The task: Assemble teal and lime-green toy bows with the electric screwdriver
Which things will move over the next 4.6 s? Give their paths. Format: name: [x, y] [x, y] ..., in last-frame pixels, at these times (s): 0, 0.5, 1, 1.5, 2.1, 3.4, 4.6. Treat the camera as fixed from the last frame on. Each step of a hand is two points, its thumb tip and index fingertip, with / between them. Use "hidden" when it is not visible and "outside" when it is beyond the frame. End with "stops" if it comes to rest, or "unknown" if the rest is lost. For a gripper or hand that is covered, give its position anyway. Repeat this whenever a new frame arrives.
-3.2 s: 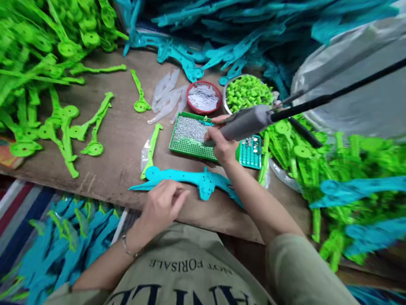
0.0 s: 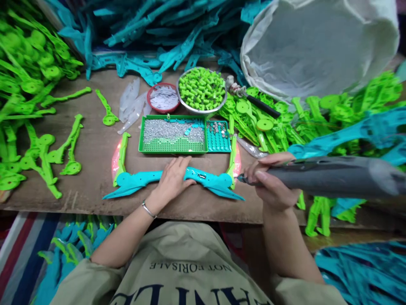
grey electric screwdriver: [330, 177] [304, 165] [302, 158] [292, 157] [297, 161] [273, 129] [222, 115]
teal and lime-green toy bow: [174, 179] [171, 181] [172, 179] [176, 180] [176, 179] [168, 178] [167, 175]
left hand: [193, 180]/[192, 160] [195, 171]/[189, 164] [190, 132]/[191, 128] [195, 177]/[196, 176] [200, 177]/[202, 177] [200, 144]/[205, 147] [188, 180]/[183, 165]
right hand: [259, 173]/[265, 163] [246, 163]/[250, 155] [245, 160]/[248, 151] [239, 161]/[242, 152] [239, 164]/[243, 155] [221, 138]/[228, 131] [193, 123]/[199, 120]

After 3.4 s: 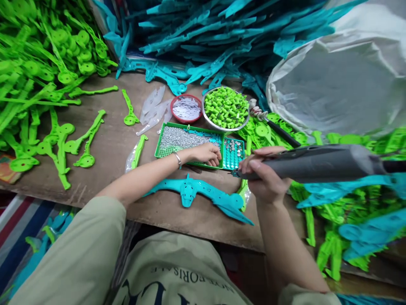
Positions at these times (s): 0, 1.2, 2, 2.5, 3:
grey electric screwdriver: [314, 164] [249, 136] [251, 180] [265, 169] [315, 182]
teal and lime-green toy bow: [188, 190] [181, 185] [180, 186] [183, 187] [187, 188]
left hand: [215, 158]/[220, 161] [200, 193]/[197, 177] [205, 192]/[202, 182] [205, 193]/[203, 181] [208, 189]/[206, 190]
right hand: [252, 161]/[258, 155] [217, 138]/[223, 136] [208, 180]/[210, 177] [221, 176]/[221, 167] [257, 174]/[262, 168]

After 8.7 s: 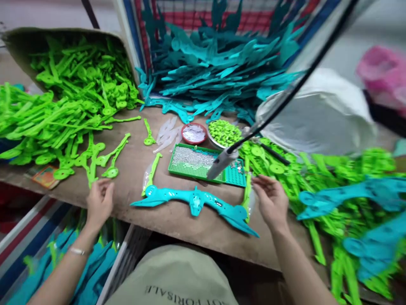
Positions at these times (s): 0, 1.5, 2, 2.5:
metal bowl of small green parts: [225, 133] [196, 127] [201, 132] [201, 132]
left hand: [116, 183]/[111, 181] [183, 125]/[182, 127] [114, 183]/[108, 177] [118, 202]/[113, 195]

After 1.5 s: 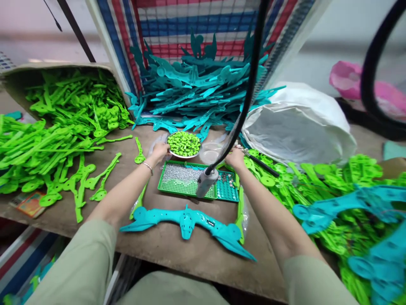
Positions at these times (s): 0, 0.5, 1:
left hand: [173, 144]/[172, 145] [100, 209]/[94, 203] [105, 229]/[100, 222]

